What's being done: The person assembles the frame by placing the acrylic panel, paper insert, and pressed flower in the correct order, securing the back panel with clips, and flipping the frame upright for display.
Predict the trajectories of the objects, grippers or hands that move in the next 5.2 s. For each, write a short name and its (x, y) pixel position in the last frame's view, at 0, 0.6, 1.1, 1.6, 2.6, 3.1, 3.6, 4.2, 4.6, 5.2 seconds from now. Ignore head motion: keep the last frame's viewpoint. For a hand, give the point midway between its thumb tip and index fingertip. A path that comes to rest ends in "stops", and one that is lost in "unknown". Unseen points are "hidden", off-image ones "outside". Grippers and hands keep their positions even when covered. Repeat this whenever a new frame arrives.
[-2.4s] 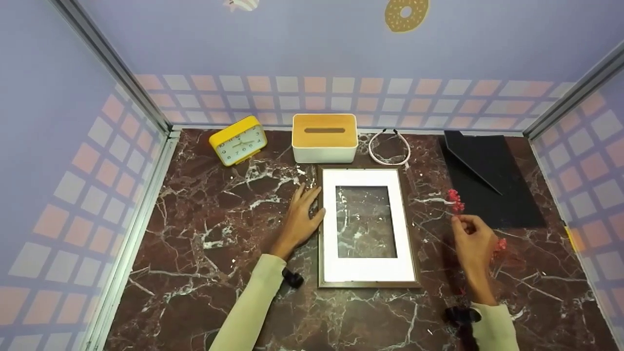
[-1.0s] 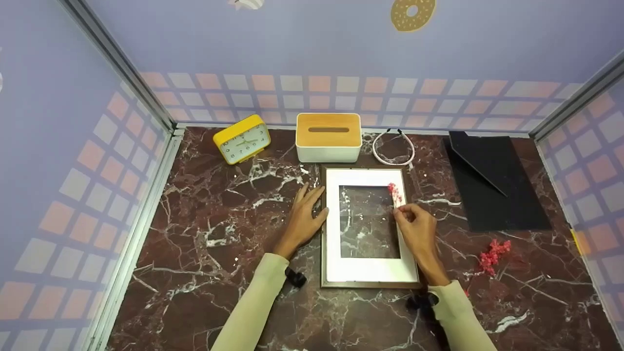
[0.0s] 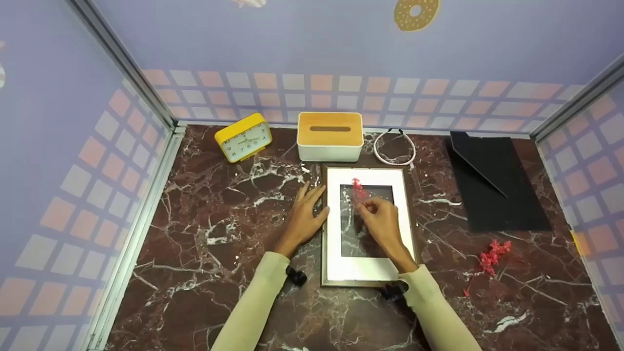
right hand: (356, 203) (351, 207) (353, 207) (385, 205) (449, 230) (466, 244) (491, 248) (513, 251) (506, 250) (504, 252)

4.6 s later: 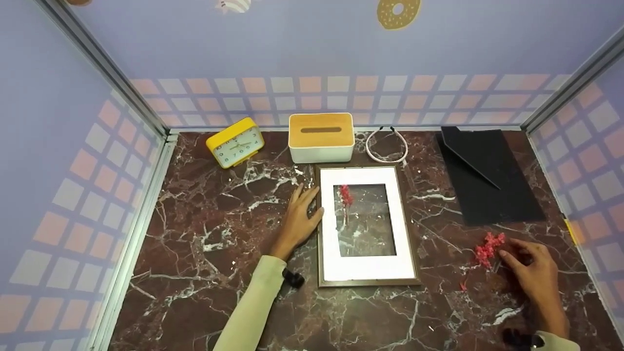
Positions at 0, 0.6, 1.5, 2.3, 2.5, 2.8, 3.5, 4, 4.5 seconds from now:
bushy red pressed flower sprig: (494, 241) (495, 238) (489, 227) (446, 203) (434, 202) (422, 202) (396, 202) (377, 197) (368, 195)
right hand: (501, 242) (499, 244) (498, 234) (453, 211) (441, 208) (429, 209) (402, 208) (382, 206) (372, 202)

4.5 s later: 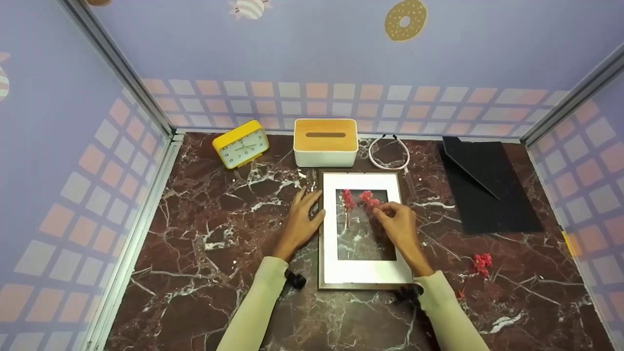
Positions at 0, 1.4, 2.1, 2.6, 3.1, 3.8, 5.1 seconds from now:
red pressed flower sprig with long stem: (482, 262) (482, 262) (482, 262) (482, 262) (482, 262) (480, 260) (452, 227)
right hand: (373, 207) (402, 212) (454, 229) (485, 241) (482, 258) (471, 263) (447, 232)

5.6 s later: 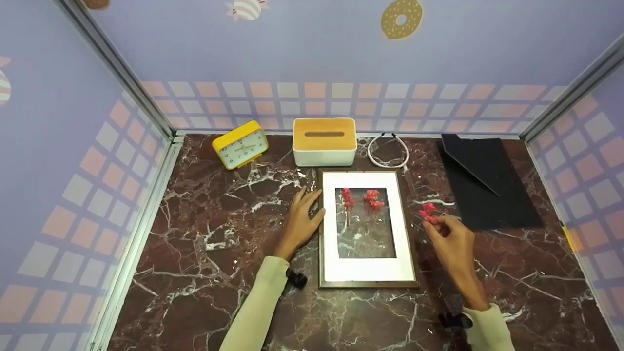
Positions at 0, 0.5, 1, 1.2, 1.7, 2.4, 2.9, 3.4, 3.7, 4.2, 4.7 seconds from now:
red pressed flower sprig with long stem: (427, 212) (407, 208) (383, 211) (376, 212) (368, 216) stops
right hand: (425, 218) (405, 214) (382, 217) (374, 217) (368, 219) (372, 213) (414, 211) (451, 211) (469, 214) (496, 219) (513, 221)

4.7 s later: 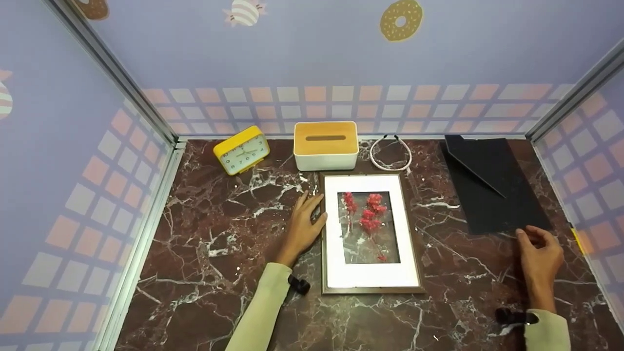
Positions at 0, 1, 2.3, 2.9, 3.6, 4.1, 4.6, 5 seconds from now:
right hand: (520, 224) (534, 221) (532, 223) (542, 223) (544, 228) (543, 229) (540, 227) (539, 223)

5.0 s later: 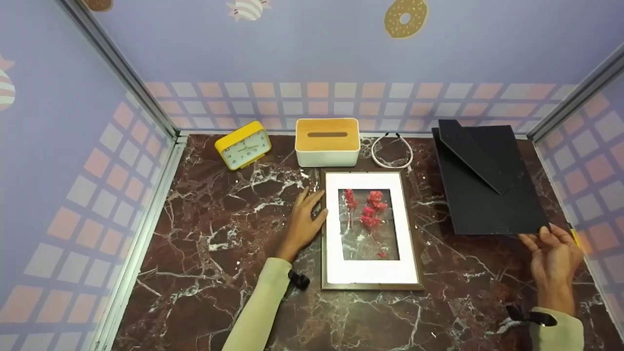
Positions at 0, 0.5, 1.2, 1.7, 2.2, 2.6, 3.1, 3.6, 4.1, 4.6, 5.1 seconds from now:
black frame back panel with stand: (487, 177) (466, 178) (427, 191) (404, 201) (386, 215) (375, 229) (365, 244) (363, 252) (358, 232) (357, 210) (357, 198)
right hand: (539, 223) (523, 215) (492, 211) (469, 211) (453, 213) (440, 215) (428, 218) (421, 216) (423, 214) (418, 213) (400, 219)

